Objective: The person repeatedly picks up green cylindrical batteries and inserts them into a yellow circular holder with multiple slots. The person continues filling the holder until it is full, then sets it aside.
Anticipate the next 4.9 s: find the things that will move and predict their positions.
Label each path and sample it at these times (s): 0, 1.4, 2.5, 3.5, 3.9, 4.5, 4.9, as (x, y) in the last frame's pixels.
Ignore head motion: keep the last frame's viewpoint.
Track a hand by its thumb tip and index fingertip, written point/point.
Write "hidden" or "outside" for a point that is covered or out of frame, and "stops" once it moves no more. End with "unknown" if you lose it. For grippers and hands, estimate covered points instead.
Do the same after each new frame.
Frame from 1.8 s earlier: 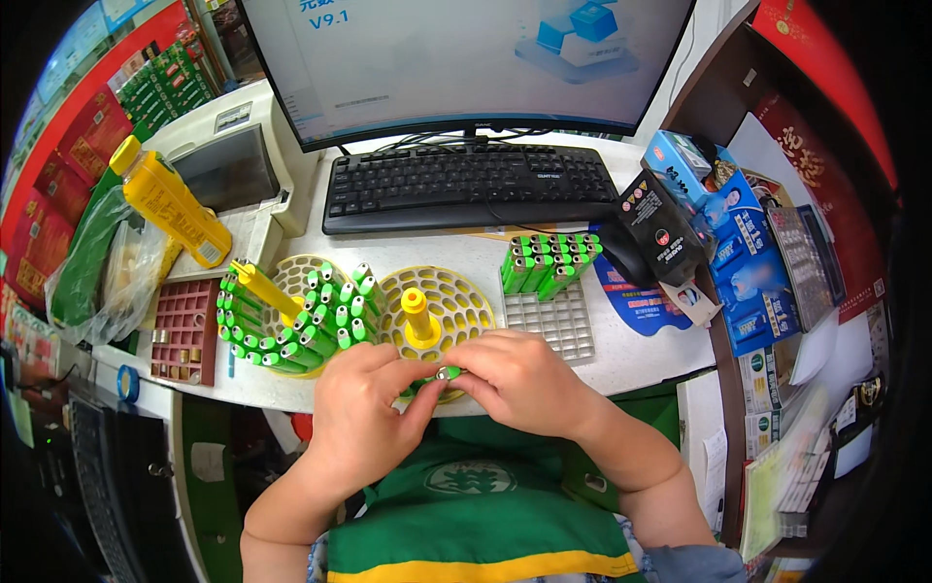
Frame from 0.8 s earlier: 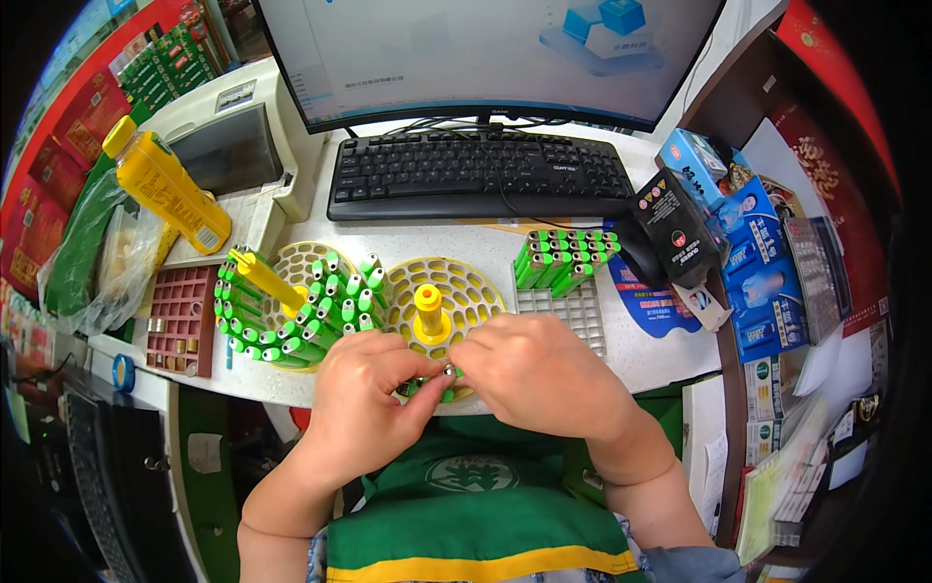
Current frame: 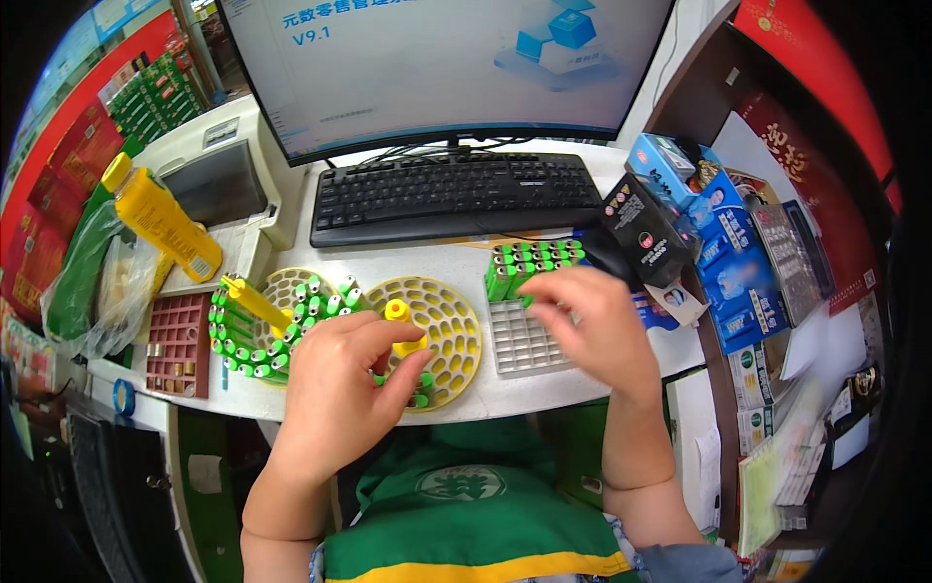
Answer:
yellow circular holder with round-tipped post: (414, 338) (414, 338) (414, 338) (428, 352) (428, 344) stops
green lighter: (527, 302) (455, 382) (439, 390) (426, 415) (410, 406) stops
green lighter: hidden hidden hidden hidden hidden (546, 273) (519, 272)
left hand: (416, 359)/(413, 339) (435, 392)/(434, 378) (427, 399)/(422, 392) (389, 412)/(393, 377) (373, 391)/(372, 352) (512, 294)/(520, 270) (490, 288)/(493, 272)
right hand: (532, 311)/(529, 290) (458, 396)/(457, 372) (446, 398)/(446, 381) (428, 424)/(433, 407) (485, 366)/(488, 345) (553, 281)/(556, 266) (518, 285)/(523, 264)

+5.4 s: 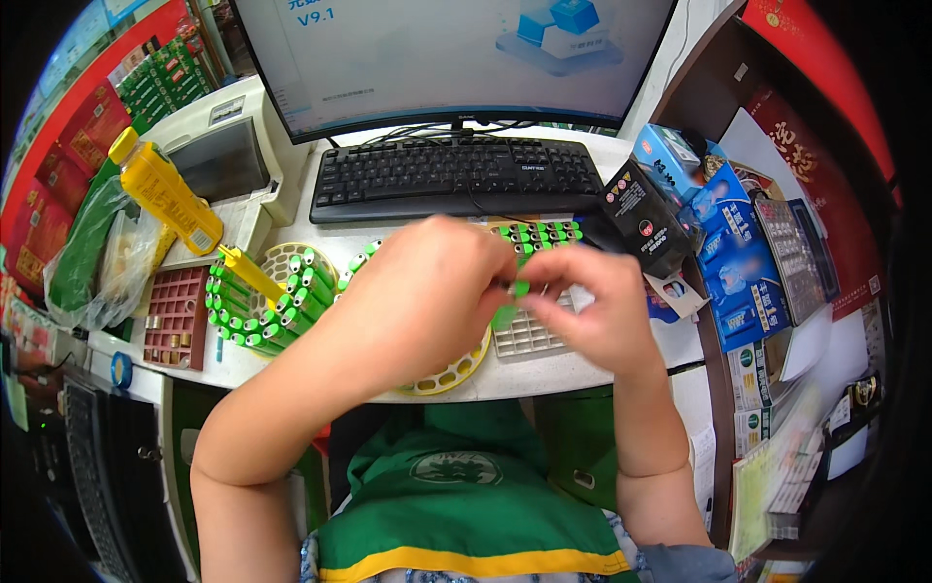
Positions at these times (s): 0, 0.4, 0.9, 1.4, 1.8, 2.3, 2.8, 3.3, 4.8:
green lighter: (513, 296) (420, 376) (423, 383) (424, 377) (424, 378) (425, 379) (425, 379) (425, 379) hidden
green lighter: hidden hidden hidden hidden hidden (528, 249) (533, 254) (445, 343) (418, 371)
left hand: (491, 298)/(494, 286) (410, 384)/(416, 369) (412, 386)/(415, 373) (414, 387)/(415, 373) (411, 391)/(416, 379) (503, 286)/(504, 268) (508, 258)/(509, 250) (425, 353)/(428, 336) (407, 375)/(409, 363)
right hand: (520, 301)/(523, 276) (438, 387)/(433, 372) (444, 391)/(438, 379) (442, 389)/(440, 380) (440, 393)/(439, 382) (541, 261)/(546, 245) (531, 262)/(537, 246) (443, 357)/(450, 337) (441, 377)/(437, 366)

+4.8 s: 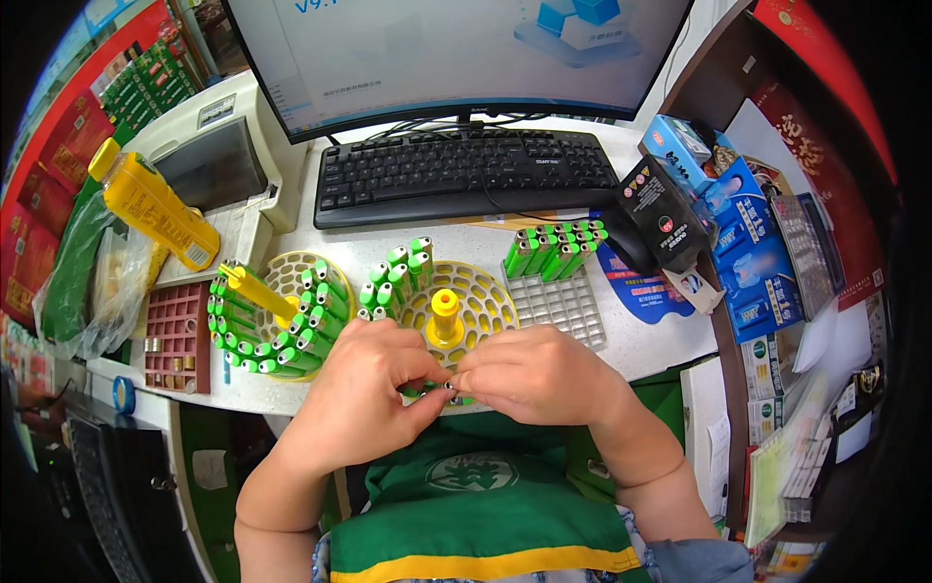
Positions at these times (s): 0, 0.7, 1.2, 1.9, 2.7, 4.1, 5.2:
green lighter: hidden hidden (561, 258) (582, 255) (494, 382) (446, 400) (446, 400)
green lighter: hidden hidden hidden hidden hidden (530, 249) (454, 368)
left hand: (437, 393)/(440, 381) (429, 395)/(431, 381) (496, 338)/(495, 320) (555, 266)/(551, 255) (472, 388)/(468, 382) (506, 257)/(508, 251) (439, 383)/(436, 363)
right hand: (474, 393)/(469, 382) (473, 391)/(474, 389) (562, 278)/(567, 263) (577, 265)/(578, 249) (495, 388)/(491, 371) (534, 254)/(536, 241) (459, 379)/(463, 357)

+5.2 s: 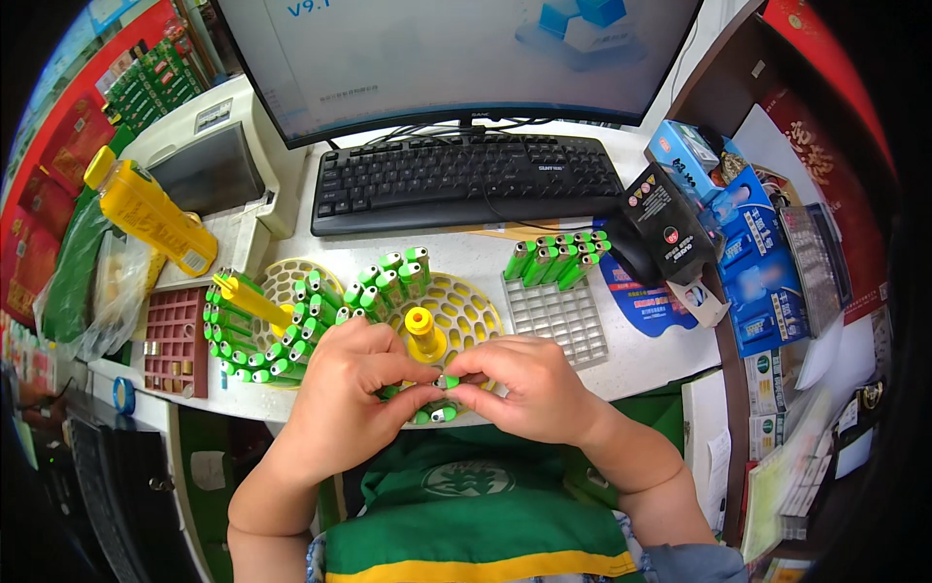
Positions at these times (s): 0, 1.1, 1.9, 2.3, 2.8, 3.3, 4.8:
yellow circular holder with round-tipped post: (430, 338) (430, 338) (432, 340) (417, 288) (422, 279) (434, 281) (434, 281)
yellow circular holder with clip-topped post: (285, 321) (285, 321) (285, 321) (285, 321) (285, 321) (278, 321) (334, 381)
green lighter: (447, 382) (439, 405) (419, 398) hidden hidden hidden hidden
left hand: (432, 397)/(429, 377) (421, 417)/(424, 406) (390, 412)/(399, 381) (437, 351)/(430, 317) (434, 343)/(431, 307) (282, 385)/(257, 347) (582, 330)/(577, 291)
right hand: (452, 393)/(456, 372) (466, 417)/(463, 406) (449, 430)/(439, 401) (492, 314)/(475, 287) (479, 323)/(475, 281) (312, 358)/(292, 332) (608, 269)/(612, 254)

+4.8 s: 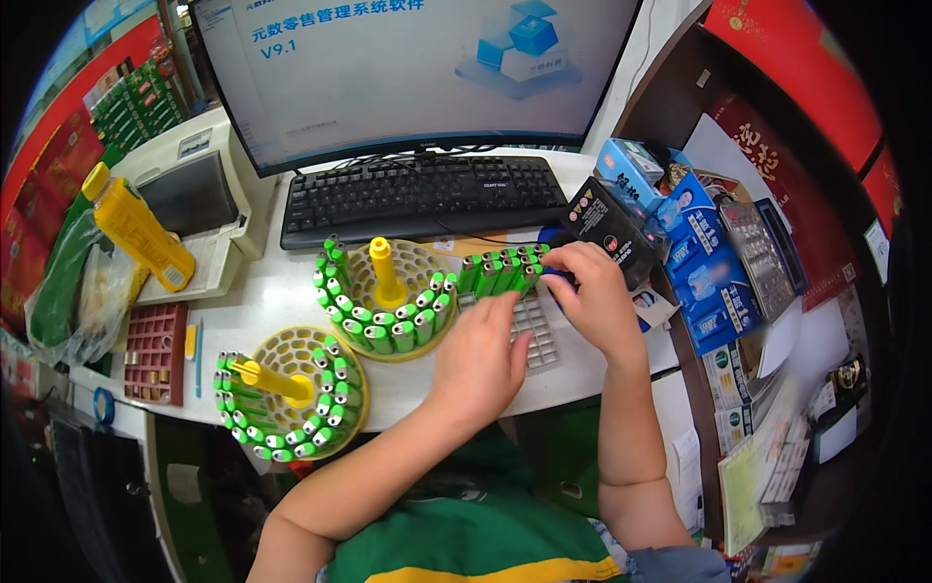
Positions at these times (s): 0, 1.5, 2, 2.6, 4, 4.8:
green lighter: (546, 268) (276, 408) (290, 421) (298, 434) hidden hidden
green lighter: hidden hidden hidden hidden (511, 258) (333, 371)
left hand: (523, 336)/(516, 299) (282, 423)/(271, 401) (292, 440)/(280, 420) (297, 453)/(287, 435) (488, 277)/(490, 259) (323, 389)/(311, 364)
right hand: (547, 279)/(550, 264) (301, 416)/(275, 402) (307, 432)/(287, 417) (313, 446)/(293, 431) (521, 269)/(521, 251) (338, 378)/(327, 353)

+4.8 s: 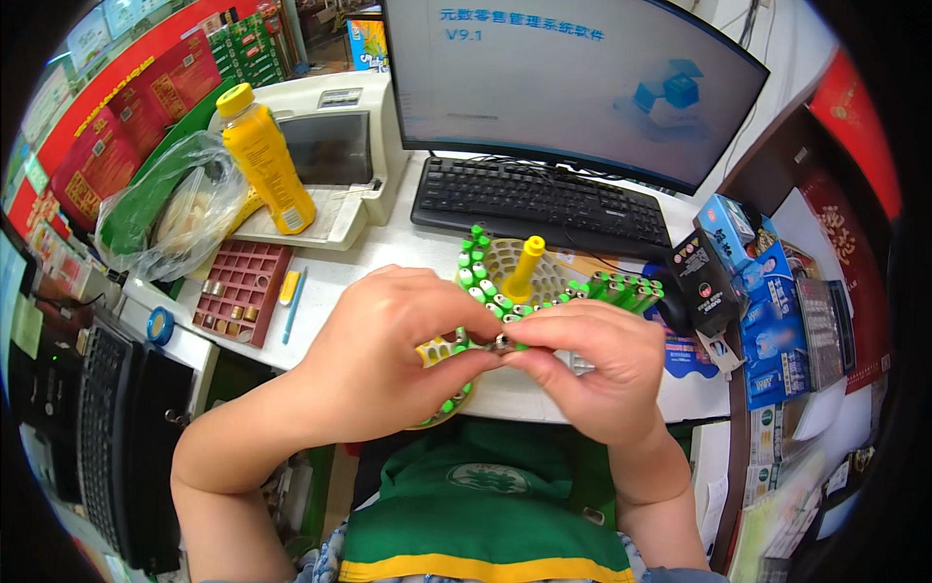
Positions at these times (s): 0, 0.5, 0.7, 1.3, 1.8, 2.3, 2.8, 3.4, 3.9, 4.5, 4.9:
green lighter: (505, 345) (440, 365) (430, 380) (425, 388) (429, 391) (431, 393) (432, 389) (428, 386) hidden hidden hidden
green lighter: hidden hidden hidden hidden hidden hidden hidden hidden (655, 289) (636, 295) (669, 317)
left hand: (482, 361)/(484, 335) (421, 383)/(430, 349) (413, 397)/(422, 360) (416, 410)/(411, 389) (414, 412)/(412, 396) (417, 414)/(415, 397) (419, 410)/(419, 395) (416, 405)/(418, 388) (585, 342)/(591, 331) (618, 302)/(618, 291) (678, 314)/(671, 298)
right hand: (507, 353)/(514, 328) (448, 371)/(443, 353) (448, 383)/(436, 366) (443, 390)/(439, 383) (450, 396)/(440, 386) (452, 397)/(446, 386) (452, 395)/(443, 383) (466, 381)/(444, 367) (670, 294)/(672, 286) (635, 302)/(646, 289) (687, 306)/(694, 288)

